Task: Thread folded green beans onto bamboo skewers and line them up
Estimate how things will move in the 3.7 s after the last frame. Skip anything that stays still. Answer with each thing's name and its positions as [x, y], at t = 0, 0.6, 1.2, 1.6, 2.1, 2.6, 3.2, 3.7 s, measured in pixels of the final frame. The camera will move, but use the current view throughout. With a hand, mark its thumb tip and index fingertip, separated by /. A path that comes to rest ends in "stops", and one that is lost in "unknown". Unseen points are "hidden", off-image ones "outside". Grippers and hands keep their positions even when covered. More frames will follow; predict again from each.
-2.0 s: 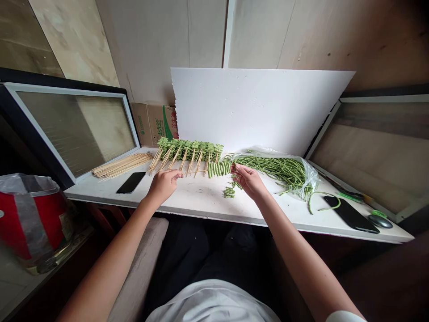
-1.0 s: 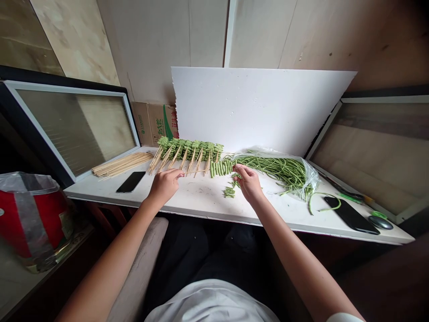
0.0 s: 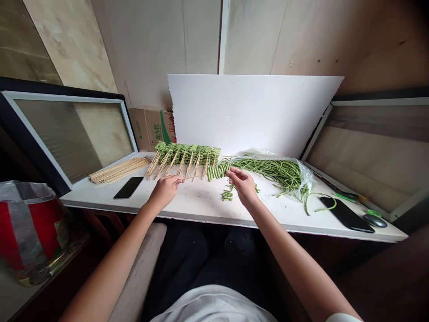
bamboo skewer full of green beans: [210, 174] [209, 180] [200, 193] [200, 194] [199, 194] [199, 195] [198, 194] [198, 191]
left hand: [176, 183]/[183, 184] [173, 185]/[177, 189] [172, 194]/[173, 197] [171, 196]/[171, 197] [168, 197]/[169, 199] [167, 197]/[169, 199] [165, 196]/[168, 199] [164, 195]/[168, 196]
right hand: [227, 173]/[229, 169] [226, 176]/[229, 172] [198, 211]/[196, 198] [199, 210]/[197, 197] [203, 206]/[206, 200] [205, 205]/[206, 188] [207, 204]/[208, 197] [218, 184]/[216, 184]

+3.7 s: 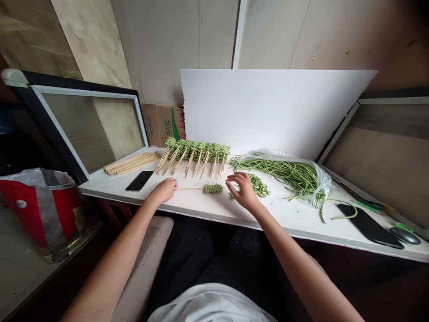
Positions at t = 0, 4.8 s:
bamboo skewer full of green beans: [205, 189] [177, 148]
left hand: [172, 190]/[176, 191] [192, 164]/[189, 160]
right hand: [227, 183]/[225, 182] [244, 201]/[240, 205]

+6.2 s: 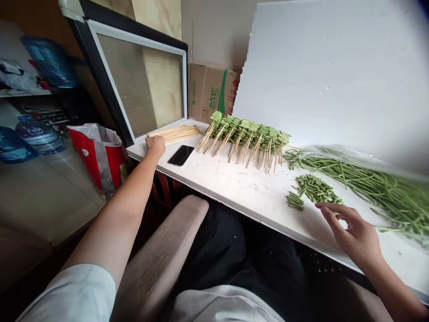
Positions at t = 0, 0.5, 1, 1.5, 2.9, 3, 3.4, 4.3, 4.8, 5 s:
thin bamboo skewer: hidden [173, 129] [280, 167] [376, 177] [282, 159] [283, 160] [293, 164] [310, 171] [307, 171] [307, 171]
short green bean piece: hidden hidden hidden hidden [293, 200] [292, 199] [338, 178] [379, 169] [376, 170] [374, 170]
left hand: [164, 144]/[163, 143] [165, 143]/[163, 147] [258, 175]/[251, 176] [262, 178]/[265, 185] [265, 172]/[261, 181] [263, 172]/[260, 181] [268, 170]/[266, 179] [274, 177]/[278, 178] stops
right hand: [322, 209]/[317, 207] [328, 201]/[322, 200] [312, 168]/[291, 169] [356, 172]/[317, 182] [293, 208]/[294, 208] [294, 207]/[293, 207] [343, 179]/[327, 176] [395, 172]/[369, 169] [388, 172]/[365, 168] [385, 173]/[365, 169]

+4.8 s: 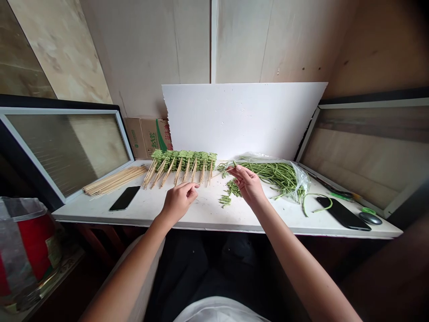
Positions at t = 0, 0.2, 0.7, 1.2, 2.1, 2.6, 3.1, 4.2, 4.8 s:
thin bamboo skewer: [213, 177] [213, 177] [215, 178] [216, 176] [219, 178] stops
short green bean piece: [235, 166] [235, 167] [236, 166] [241, 163] [242, 162] [245, 161] [248, 162] stops
left hand: [193, 189]/[199, 189] [194, 189]/[199, 187] [196, 189]/[201, 190] [195, 186]/[197, 187] [200, 190]/[202, 195] [202, 193]/[202, 196] [206, 193]/[205, 204] [198, 189]/[200, 186] [201, 190]/[203, 194]
right hand: [237, 166]/[234, 167] [237, 167]/[235, 167] [238, 166]/[235, 167] [243, 163]/[241, 164] [244, 162]/[241, 165] [247, 162]/[245, 166] [249, 161]/[248, 165] [247, 161]/[247, 166] [251, 160]/[250, 164]

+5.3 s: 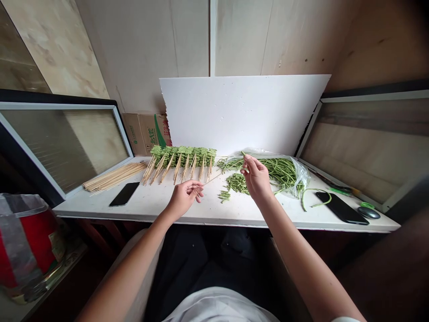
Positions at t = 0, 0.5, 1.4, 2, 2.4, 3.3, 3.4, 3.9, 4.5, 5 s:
thin bamboo skewer: [221, 174] [219, 177] [222, 174] [221, 177] [222, 174] [218, 175] [218, 176] [221, 175] [212, 170] [213, 177]
short green bean piece: [244, 156] [243, 158] [249, 154] [241, 158] [222, 171] [217, 174] [217, 173] [220, 175] [212, 171] [214, 176]
left hand: [203, 187]/[202, 188] [199, 189]/[203, 191] [204, 188]/[206, 186] [202, 188]/[205, 193] [213, 192]/[211, 198] [211, 190]/[208, 194] [211, 189]/[209, 195] [215, 194]/[212, 204] [204, 185]/[204, 191] [201, 186]/[202, 190]
right hand: [245, 156]/[244, 159] [243, 157]/[244, 161] [249, 155]/[249, 159] [241, 159]/[242, 163] [222, 171]/[223, 175] [217, 174]/[218, 177] [218, 173]/[218, 177] [222, 174]/[220, 177] [222, 195]/[221, 194] [224, 197]/[221, 198]

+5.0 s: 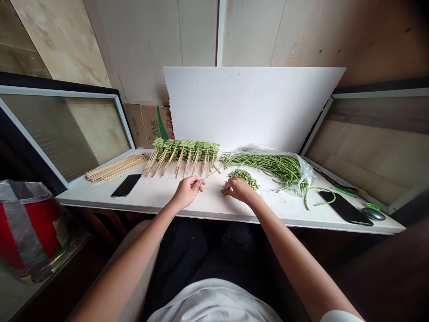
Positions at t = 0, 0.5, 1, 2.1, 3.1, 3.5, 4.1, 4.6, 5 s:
short green bean piece: [225, 191] [226, 180] [241, 159] [238, 161] [237, 161] [235, 162] [219, 170] stops
left hand: [203, 180]/[204, 184] [197, 177]/[199, 181] [195, 177]/[197, 183] [195, 178]/[198, 183] [193, 178]/[197, 180] [190, 178]/[196, 180] [193, 181]/[201, 181] stops
right hand: [226, 192]/[223, 193] [225, 181]/[226, 180] [244, 160]/[240, 158] [240, 161]/[238, 160] [237, 160]/[236, 161] [236, 161]/[233, 163] [221, 169]/[219, 170] [217, 171]/[217, 172] [216, 174]/[217, 172]

